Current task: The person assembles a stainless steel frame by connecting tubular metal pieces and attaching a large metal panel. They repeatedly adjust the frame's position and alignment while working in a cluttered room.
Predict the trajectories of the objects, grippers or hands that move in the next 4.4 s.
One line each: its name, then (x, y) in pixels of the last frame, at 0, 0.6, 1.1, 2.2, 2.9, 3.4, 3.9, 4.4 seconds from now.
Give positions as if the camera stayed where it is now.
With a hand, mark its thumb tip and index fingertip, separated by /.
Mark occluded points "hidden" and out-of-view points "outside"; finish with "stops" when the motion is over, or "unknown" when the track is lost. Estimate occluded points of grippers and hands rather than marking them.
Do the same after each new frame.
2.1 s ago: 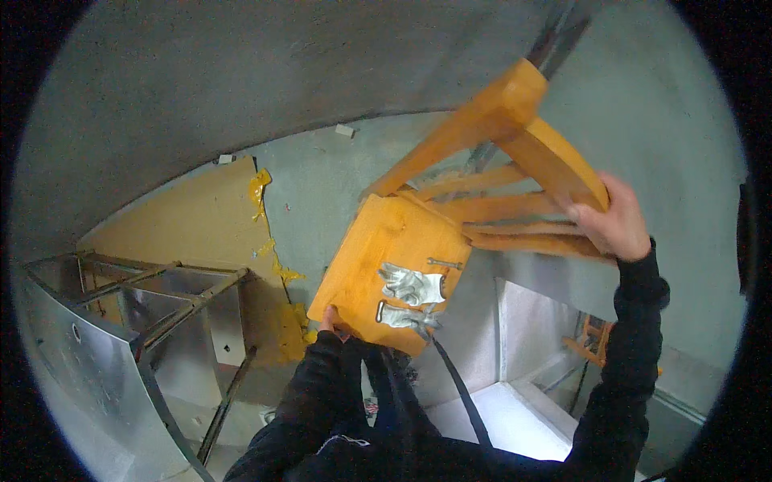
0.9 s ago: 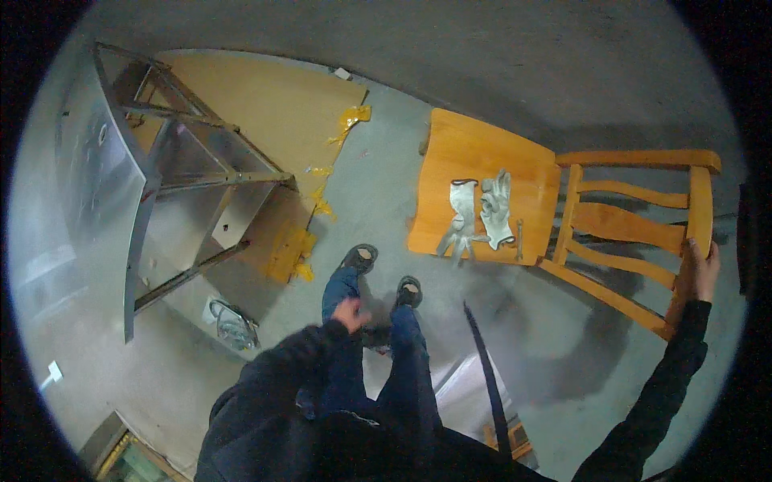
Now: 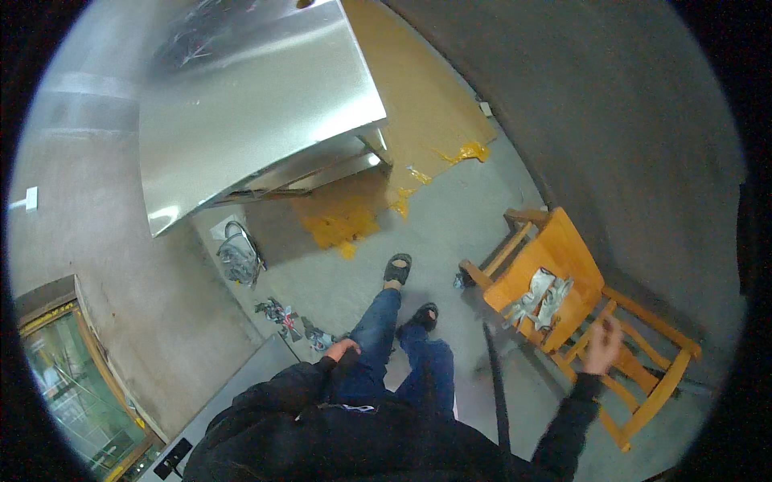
stainless steel sink table frame: (259, 102) (259, 102) (285, 88) (301, 112) (294, 99) (296, 101) (311, 79) (309, 59)
cardboard sheet with yellow tape: (404, 108) (404, 108) (404, 108) (404, 108) (331, 180) (330, 189) (316, 201) (351, 201)
left hand: (357, 351)/(356, 348) (317, 249)/(316, 243) (318, 210)/(319, 212) (316, 216)/(307, 210) (318, 207)/(311, 212) (326, 219)/(322, 222) (330, 244)/(324, 249) (365, 262)/(357, 273)
right hand: (600, 329)/(611, 321) (375, 156)/(380, 121) (373, 123)/(373, 113) (368, 95)/(374, 89) (347, 79)/(355, 78) (374, 80)/(380, 71) (410, 31)/(417, 25) (412, 6)/outside

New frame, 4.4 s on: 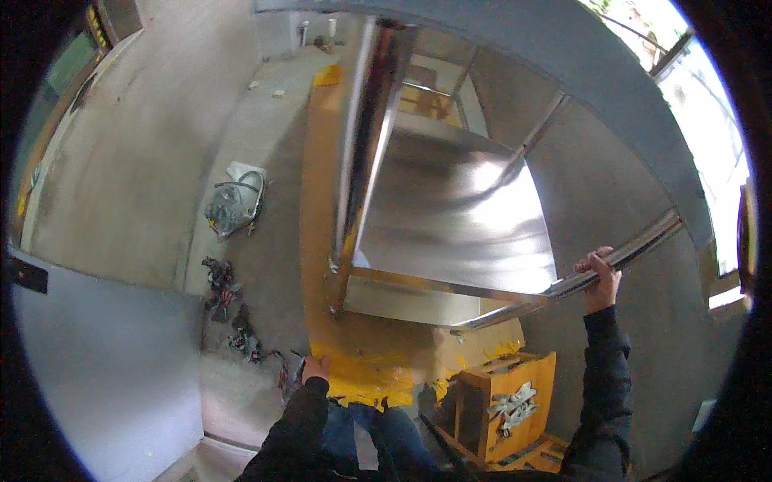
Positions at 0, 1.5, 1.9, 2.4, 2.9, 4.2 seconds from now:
stainless steel sink table frame: (476, 181) (476, 136) (472, 115) (466, 33) (474, 15) outside
cardboard sheet with yellow tape: (374, 325) (291, 147) stops
left hand: (327, 360)/(311, 359) (419, 323)/(384, 281) (384, 311)/(376, 285) (369, 18)/(371, 46) (376, 21)/(382, 32) outside
right hand: (595, 260)/(602, 256) (558, 405)/(546, 394) (579, 396)/(578, 412) (614, 165)/(612, 191) (622, 194)/(614, 219) outside

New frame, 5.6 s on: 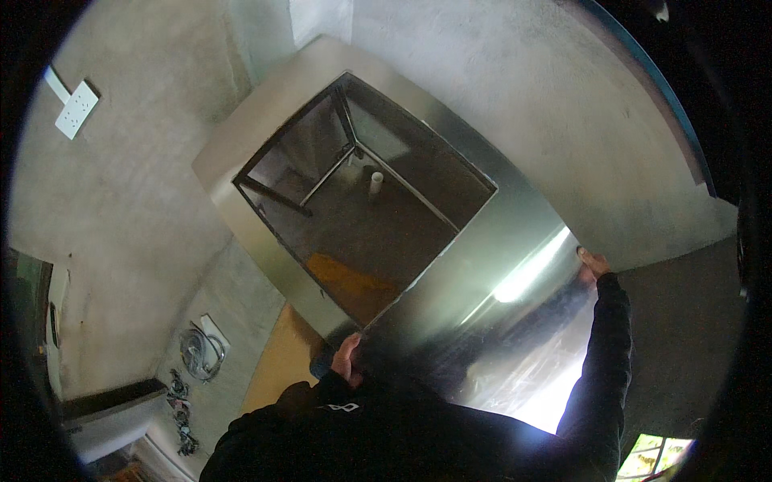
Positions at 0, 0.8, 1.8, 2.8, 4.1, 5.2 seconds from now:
stainless steel sink table frame: (452, 289) (504, 289) (502, 281) (505, 284) (520, 309) (536, 294)
left hand: (356, 337)/(372, 335) (455, 342)/(458, 337) (443, 322)/(449, 321) (424, 308)/(425, 308) (434, 234)/(423, 242) (460, 222)/(455, 226)
right hand: (580, 253)/(581, 257) (579, 252)/(578, 259) (573, 271)/(576, 264) (567, 420)/(565, 415) (566, 422)/(559, 416) (573, 403)/(565, 401)

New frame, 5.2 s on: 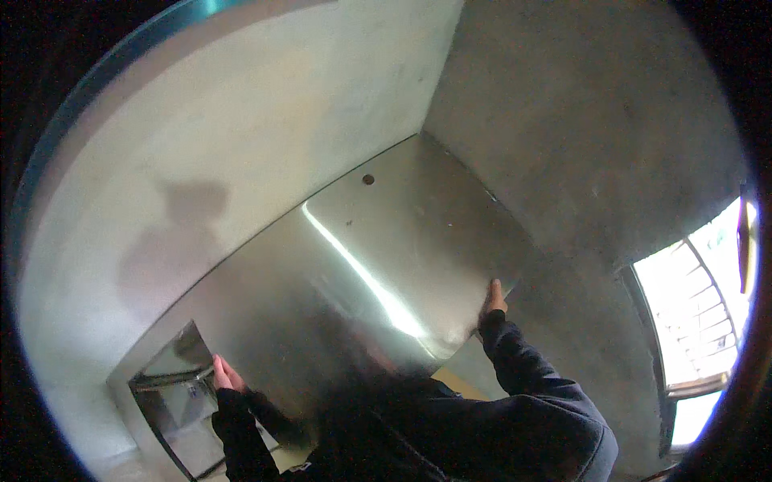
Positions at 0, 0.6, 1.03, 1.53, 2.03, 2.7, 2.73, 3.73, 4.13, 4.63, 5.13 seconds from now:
stainless steel sink table frame: (320, 301) (293, 346) (331, 319) (276, 387) (215, 413) (215, 407) (215, 408) (223, 398) (214, 402) (235, 390) (198, 406)
left hand: (213, 355)/(222, 349) (237, 351)/(250, 358) (214, 447)/(203, 447) outside outside/(198, 480) outside outside outside outside outside outside
right hand: (498, 285)/(491, 287) (516, 297)/(511, 298) (501, 245)/(506, 242) (231, 295)/(222, 277) (199, 300)/(189, 275) (170, 317)/(182, 297) (170, 317)/(183, 297) (168, 318)/(184, 293) (168, 317)/(183, 297) (197, 342)/(188, 329) (225, 481)/(220, 473)

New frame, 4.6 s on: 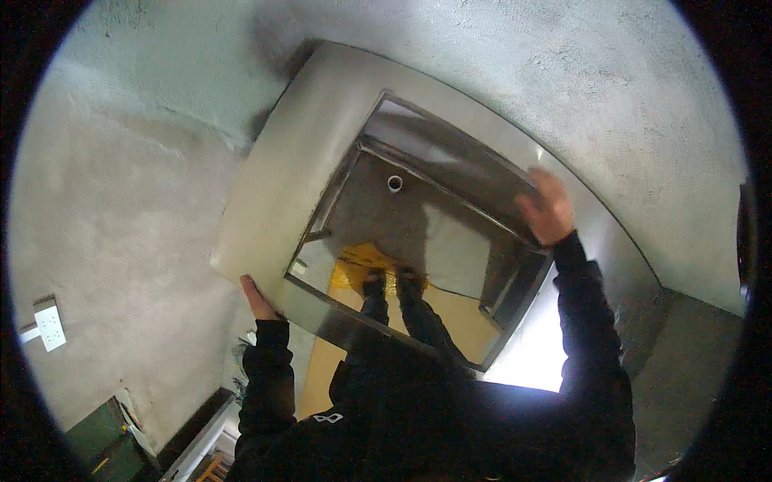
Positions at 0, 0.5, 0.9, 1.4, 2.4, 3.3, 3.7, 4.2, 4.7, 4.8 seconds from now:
stainless steel sink table frame: (458, 247) (437, 234) (387, 212) (325, 204) (277, 198) (417, 255) (430, 256) (425, 243) (432, 245) (433, 244)
left hand: (243, 277)/(258, 260) (253, 267)/(261, 262) (252, 257)/(259, 239) (239, 254)/(250, 235) (244, 241)/(270, 229) (340, 196)/(341, 191) (353, 176)/(349, 157) (357, 152)/(354, 147) (353, 151)/(353, 146) (349, 150)/(350, 147)
right hand: (524, 200)/(531, 181) (359, 325)/(361, 312) (291, 332)/(288, 333) (316, 262)/(314, 263) (342, 220)/(345, 220) (338, 197)/(341, 199) (346, 193)/(352, 195) (350, 195)/(354, 194) stops

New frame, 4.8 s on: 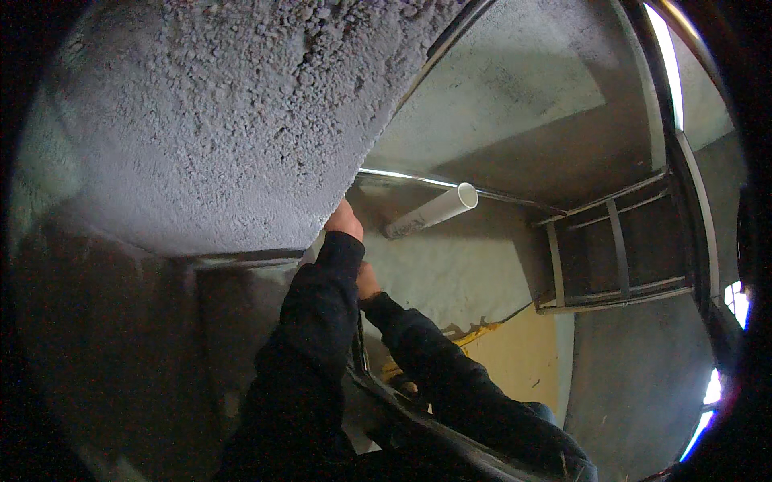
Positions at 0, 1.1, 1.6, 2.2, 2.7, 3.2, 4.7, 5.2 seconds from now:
left hand: (325, 177)/(315, 174) (332, 177)/(315, 174) (336, 181)/(317, 172) (344, 176)/(318, 168) (332, 179)/(332, 174) (329, 170)/(328, 165) (318, 178)/(320, 171) (308, 176)/(319, 171)
right hand: (337, 273)/(341, 268) (340, 273)/(344, 271) (336, 278)/(340, 274) (338, 279)/(343, 276) (335, 279)/(338, 276) (340, 289)/(339, 285) (333, 282)/(335, 281) (330, 286)/(334, 286)

